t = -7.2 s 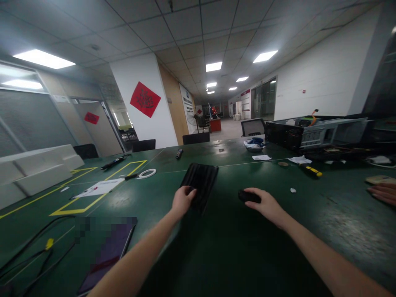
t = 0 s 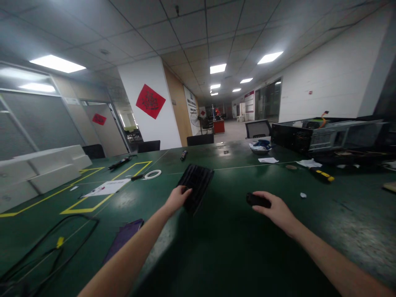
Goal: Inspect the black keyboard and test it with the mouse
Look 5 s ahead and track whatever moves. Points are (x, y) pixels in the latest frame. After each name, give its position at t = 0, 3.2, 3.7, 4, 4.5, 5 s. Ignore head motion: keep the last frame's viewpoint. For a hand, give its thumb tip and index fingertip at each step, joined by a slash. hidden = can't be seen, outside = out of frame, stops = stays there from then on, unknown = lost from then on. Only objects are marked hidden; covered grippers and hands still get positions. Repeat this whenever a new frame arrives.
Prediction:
black keyboard-like plastic grid tray: (194, 186) (252, 222) (252, 222) (255, 221) (191, 200) (190, 198)
black computer mouse: (258, 200) hidden hidden hidden (243, 224) (287, 197)
left hand: (191, 191)/(189, 192) (229, 219)/(230, 214) (228, 216)/(226, 211) (239, 228)/(233, 214) (193, 199)/(184, 203) (191, 199)/(182, 202)

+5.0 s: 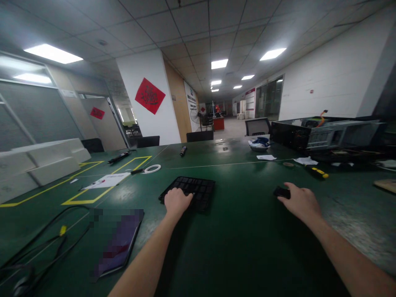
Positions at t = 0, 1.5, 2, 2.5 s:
left hand: (190, 193)/(181, 195) (140, 192)/(139, 192) (190, 190)/(185, 191) (191, 194)/(186, 194)
right hand: (279, 194)/(284, 184) (288, 186)/(295, 184) (284, 187)/(291, 185) (279, 197)/(282, 189)

